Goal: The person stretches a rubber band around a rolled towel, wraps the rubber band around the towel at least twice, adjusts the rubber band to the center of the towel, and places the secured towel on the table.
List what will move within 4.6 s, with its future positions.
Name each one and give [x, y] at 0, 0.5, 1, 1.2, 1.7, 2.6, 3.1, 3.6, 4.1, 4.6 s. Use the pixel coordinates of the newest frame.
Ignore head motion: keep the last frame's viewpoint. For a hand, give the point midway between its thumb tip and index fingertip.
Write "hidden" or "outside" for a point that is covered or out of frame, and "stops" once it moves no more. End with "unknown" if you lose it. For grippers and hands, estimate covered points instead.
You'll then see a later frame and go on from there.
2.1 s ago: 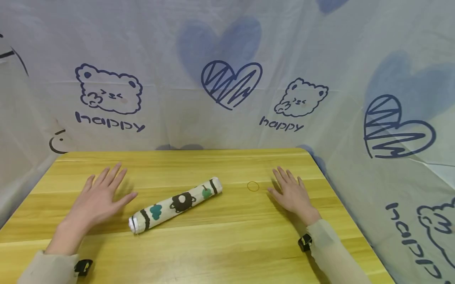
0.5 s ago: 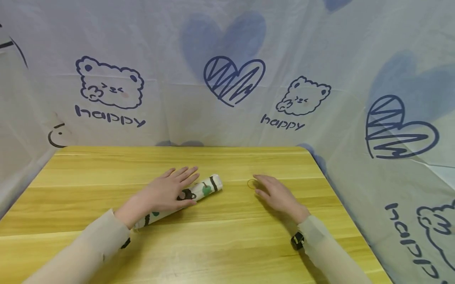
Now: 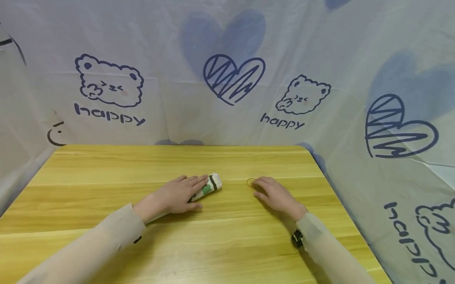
rolled white towel with bear print: [199, 192] [203, 189] [204, 191] [204, 191] [205, 189] stops
thin yellow rubber band: [252, 182] [252, 182] [251, 184] [250, 186] [248, 186] [238, 176] [233, 170] [232, 168] stops
left hand: [206, 190] [206, 186] [209, 185] [209, 185] [209, 182] [211, 180] stops
right hand: [250, 186] [250, 187] [249, 188] [249, 188] [247, 186] [241, 172] [236, 166] [235, 164] [235, 162] [230, 167]

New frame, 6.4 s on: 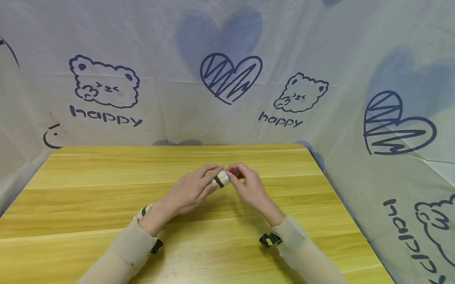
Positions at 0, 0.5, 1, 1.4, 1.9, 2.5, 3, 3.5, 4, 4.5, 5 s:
rolled white towel with bear print: [213, 182] [206, 188] [205, 184] [202, 181] [200, 179] [201, 176] [193, 201] [195, 201] [196, 202] [198, 202] [194, 204]
thin yellow rubber band: [225, 169] [225, 169] [224, 171] [220, 174] [217, 176] [211, 173] [215, 172] [219, 175] [220, 174] [227, 176] [224, 178]
left hand: [219, 174] [220, 176] [218, 174] [215, 171] [212, 168] [210, 165] [210, 162] [213, 166] [217, 169] [221, 170] [220, 174]
right hand: [225, 171] [224, 171] [224, 175] [222, 176] [220, 181] [213, 184] [222, 176] [223, 169] [217, 180] [222, 176] [221, 178]

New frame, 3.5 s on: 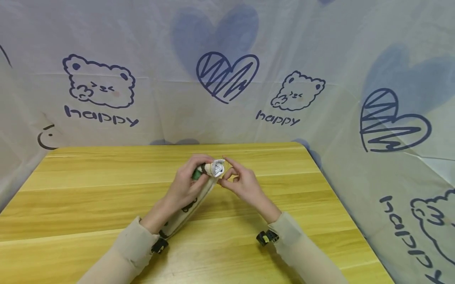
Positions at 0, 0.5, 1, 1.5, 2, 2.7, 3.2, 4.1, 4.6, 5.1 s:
left hand: [210, 165] [214, 168] [219, 169] [217, 173] [215, 166] [213, 168] [210, 179] [212, 168] stops
right hand: [220, 168] [214, 180] [220, 175] [218, 178] [220, 167] [220, 167] [222, 168] [222, 163] [219, 166] [223, 162]

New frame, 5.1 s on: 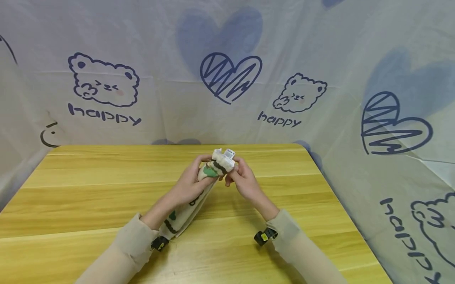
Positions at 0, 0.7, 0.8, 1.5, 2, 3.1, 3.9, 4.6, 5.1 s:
rolled white towel with bear print: [196, 200] [192, 198] [191, 197] [190, 188] [183, 182] [186, 183] [189, 189] stops
left hand: [215, 165] [211, 160] [209, 158] [203, 153] [191, 145] [199, 149] [209, 160] [201, 153] [203, 154]
right hand: [225, 162] [221, 166] [219, 170] [221, 173] [230, 180] [222, 175] [219, 174] [219, 171] [217, 169]

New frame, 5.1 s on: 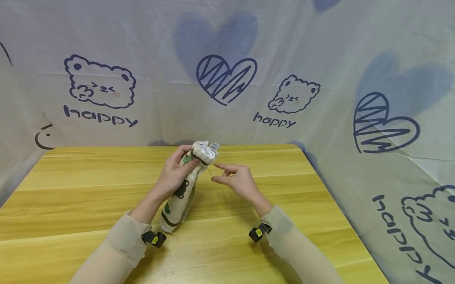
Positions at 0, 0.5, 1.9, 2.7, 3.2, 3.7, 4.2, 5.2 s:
rolled white towel with bear print: [183, 189] [181, 195] [198, 171] [156, 187] [155, 187] [196, 180] [180, 190] [183, 194]
thin yellow rubber band: [210, 171] [216, 181] [210, 170] [205, 168] [206, 167] [206, 176] [200, 168] [202, 164]
left hand: [200, 155] [208, 167] [198, 167] [201, 165] [206, 169] [208, 180] [202, 166] [198, 153]

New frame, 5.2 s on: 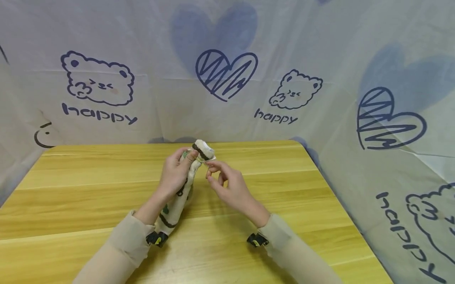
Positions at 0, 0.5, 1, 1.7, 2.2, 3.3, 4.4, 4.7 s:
thin yellow rubber band: [202, 162] [202, 160] [203, 160] [206, 168] [211, 165] [216, 168] stops
right hand: [205, 170] [207, 166] [209, 165] [217, 174] [220, 168] [223, 171] [226, 159] [221, 163]

